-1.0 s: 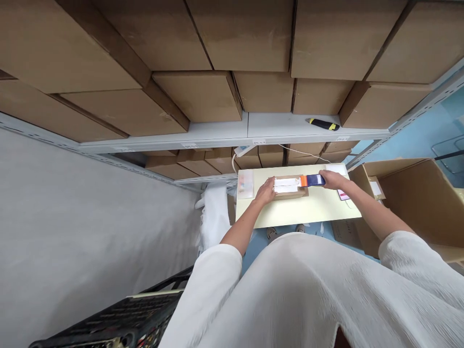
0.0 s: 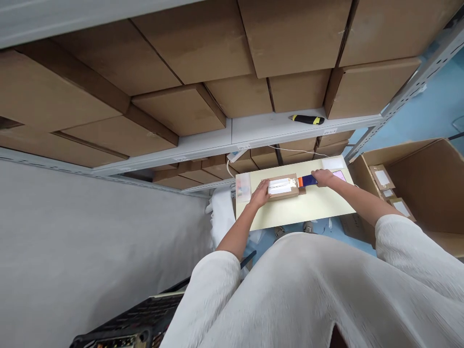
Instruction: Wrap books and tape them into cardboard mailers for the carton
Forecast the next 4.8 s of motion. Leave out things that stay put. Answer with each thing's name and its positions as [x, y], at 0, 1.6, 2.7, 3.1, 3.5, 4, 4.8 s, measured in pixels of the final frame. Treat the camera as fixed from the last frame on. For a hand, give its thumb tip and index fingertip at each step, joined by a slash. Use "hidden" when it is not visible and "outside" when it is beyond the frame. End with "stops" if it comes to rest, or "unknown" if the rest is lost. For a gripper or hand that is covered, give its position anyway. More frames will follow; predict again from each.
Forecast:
orange and blue tape dispenser: [308, 181] [320, 184] stops
right hand: [319, 185]/[314, 177] [320, 190]/[322, 186] [292, 178]/[293, 173] [289, 171]/[293, 168] [294, 188]/[297, 188] [290, 183]/[296, 181] [306, 178]/[308, 180]

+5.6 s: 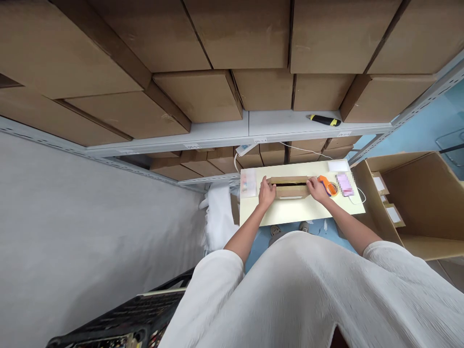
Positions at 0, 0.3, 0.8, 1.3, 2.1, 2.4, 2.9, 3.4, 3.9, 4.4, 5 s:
small wrapped book: [249, 183] [249, 183] [249, 183] [249, 183] [249, 181] [249, 181] [249, 169] [291, 175] [292, 186] stops
left hand: [273, 185]/[267, 176] [273, 184]/[272, 182] [277, 198]/[277, 192] [263, 189]/[263, 183] [249, 189]/[241, 186] [249, 189]/[243, 185] [248, 179]/[242, 174] [277, 180]/[278, 175] [276, 180]/[278, 175] [275, 187]/[269, 175] [278, 189]/[274, 177]
right hand: [307, 179]/[308, 184] [304, 179]/[302, 175] [294, 195]/[295, 175] [296, 198]/[296, 173] [298, 199]/[298, 173] [298, 199]/[297, 173] [296, 198]/[296, 173] [299, 197]/[305, 172] [302, 193]/[309, 172] [311, 177]/[312, 170] [306, 178]/[307, 172]

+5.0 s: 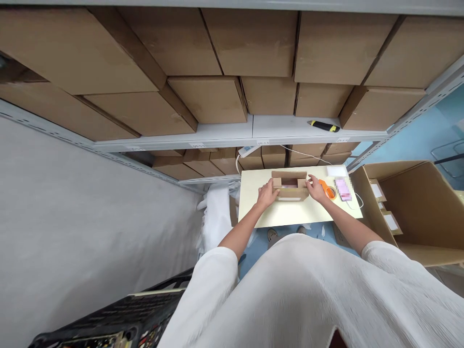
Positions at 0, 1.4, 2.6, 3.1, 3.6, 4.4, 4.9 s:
orange and blue tape dispenser: [327, 189] [323, 188] [294, 176] [302, 180] [302, 180] [299, 182] [293, 182]
left hand: [277, 190]/[274, 178] [281, 195]/[283, 188] [280, 194]/[284, 187] [279, 194]/[284, 188] [290, 177]/[292, 171] [286, 179]/[280, 173] [280, 181]/[271, 177]
right hand: [305, 180]/[307, 175] [322, 194]/[323, 192] [295, 175]/[299, 177] [305, 189]/[305, 181] [305, 189]/[306, 182] [304, 191]/[302, 182] [299, 191]/[298, 182]

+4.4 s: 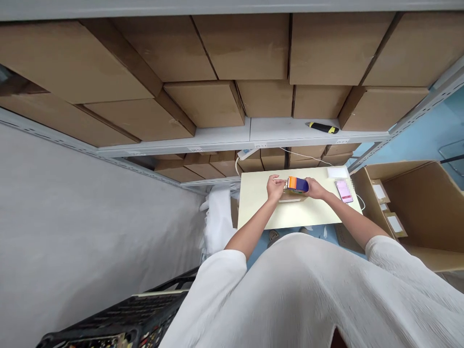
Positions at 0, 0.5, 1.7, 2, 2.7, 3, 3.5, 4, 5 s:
orange and blue tape dispenser: [298, 185] [292, 185] [295, 183] [295, 184] [295, 185] [316, 184] [326, 186] [314, 188] [308, 160]
left hand: [285, 182]/[279, 176] [279, 183]/[270, 180] [271, 191]/[265, 188] [272, 193]/[270, 185] [281, 197]/[278, 182] stops
right hand: [303, 193]/[302, 185] [298, 194]/[297, 185] [302, 190]/[302, 183] [301, 190]/[301, 183] [306, 192]/[303, 185] [326, 189]/[323, 183] [338, 192]/[333, 187] [325, 191]/[318, 184] [311, 166]/[316, 162]

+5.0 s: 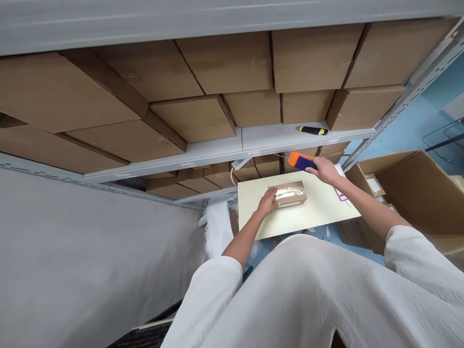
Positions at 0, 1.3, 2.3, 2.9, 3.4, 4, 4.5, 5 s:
orange and blue tape dispenser: [302, 162] [275, 132] stops
white shipping label: hidden hidden [330, 168] [327, 168] [332, 165] [325, 166] [315, 166] [308, 173]
left hand: [277, 202]/[278, 188] [279, 201]/[281, 188] [320, 187]/[321, 181] [319, 190]/[321, 185] [329, 170]/[329, 171] [316, 171]/[319, 171] [311, 170]/[312, 171] [304, 175]/[296, 170]
right hand: [306, 168]/[310, 164] [315, 181]/[312, 173] [333, 173]/[331, 172] [324, 172]/[325, 172] [333, 167]/[333, 168] [349, 166]/[347, 168] [348, 166]/[346, 162] [317, 176]/[316, 173]

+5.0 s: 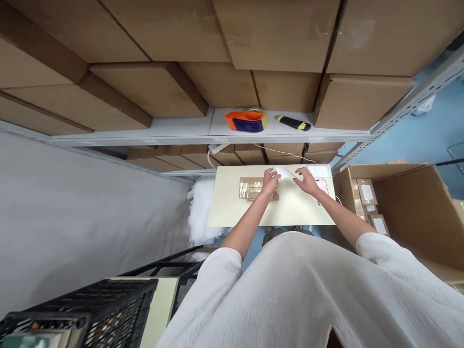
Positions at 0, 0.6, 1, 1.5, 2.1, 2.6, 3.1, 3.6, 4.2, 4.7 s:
small cardboard mailer box: [256, 189] [256, 189] [256, 189] [258, 191] [258, 191] [260, 191] [261, 190] [263, 193] [305, 204] [381, 232]
white shipping label: [285, 173] [258, 182] [258, 185] [258, 188] [257, 188] [259, 188] [261, 189] [262, 192] [305, 204] [383, 232]
left hand: [279, 174]/[274, 168] [246, 183]/[245, 176] [248, 187]/[246, 180] [248, 190]/[246, 182] [252, 200]/[258, 186] [255, 208]/[259, 188] [252, 201]/[250, 182] [249, 204]/[255, 181] [287, 211]/[302, 189] [357, 229]/[385, 215]
right hand: [293, 179]/[294, 174] [263, 182]/[269, 180] [268, 185]/[269, 179] [270, 188]/[269, 181] [258, 198]/[259, 186] [260, 205]/[259, 190] [268, 197]/[275, 180] [272, 205]/[272, 181] [313, 221]/[320, 196] [379, 251]/[408, 234]

